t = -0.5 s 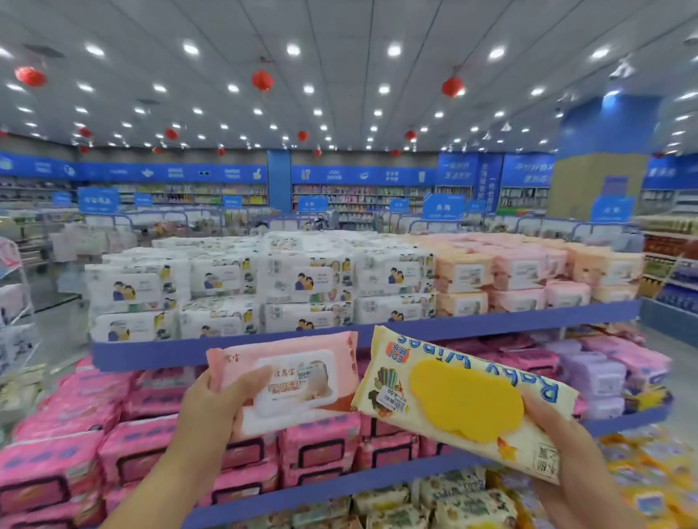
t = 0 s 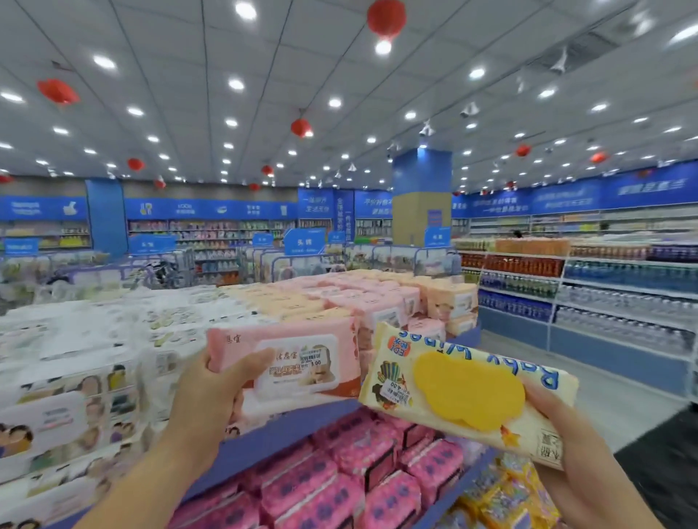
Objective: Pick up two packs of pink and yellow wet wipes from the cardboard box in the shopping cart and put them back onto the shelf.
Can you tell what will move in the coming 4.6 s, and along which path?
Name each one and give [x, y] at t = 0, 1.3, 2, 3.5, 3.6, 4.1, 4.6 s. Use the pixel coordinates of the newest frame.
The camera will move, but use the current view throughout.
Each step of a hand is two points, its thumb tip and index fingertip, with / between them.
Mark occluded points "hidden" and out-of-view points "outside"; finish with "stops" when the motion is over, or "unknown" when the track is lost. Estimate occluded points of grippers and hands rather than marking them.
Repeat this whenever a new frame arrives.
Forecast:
pink wet wipes pack: [286, 365] [442, 297] [460, 297] hidden hidden hidden hidden
yellow baby wipes pack: [467, 393] hidden [515, 303] outside outside outside outside
left hand: [284, 363]/[255, 355] [440, 311]/[419, 279] [477, 295]/[462, 293] outside outside outside outside

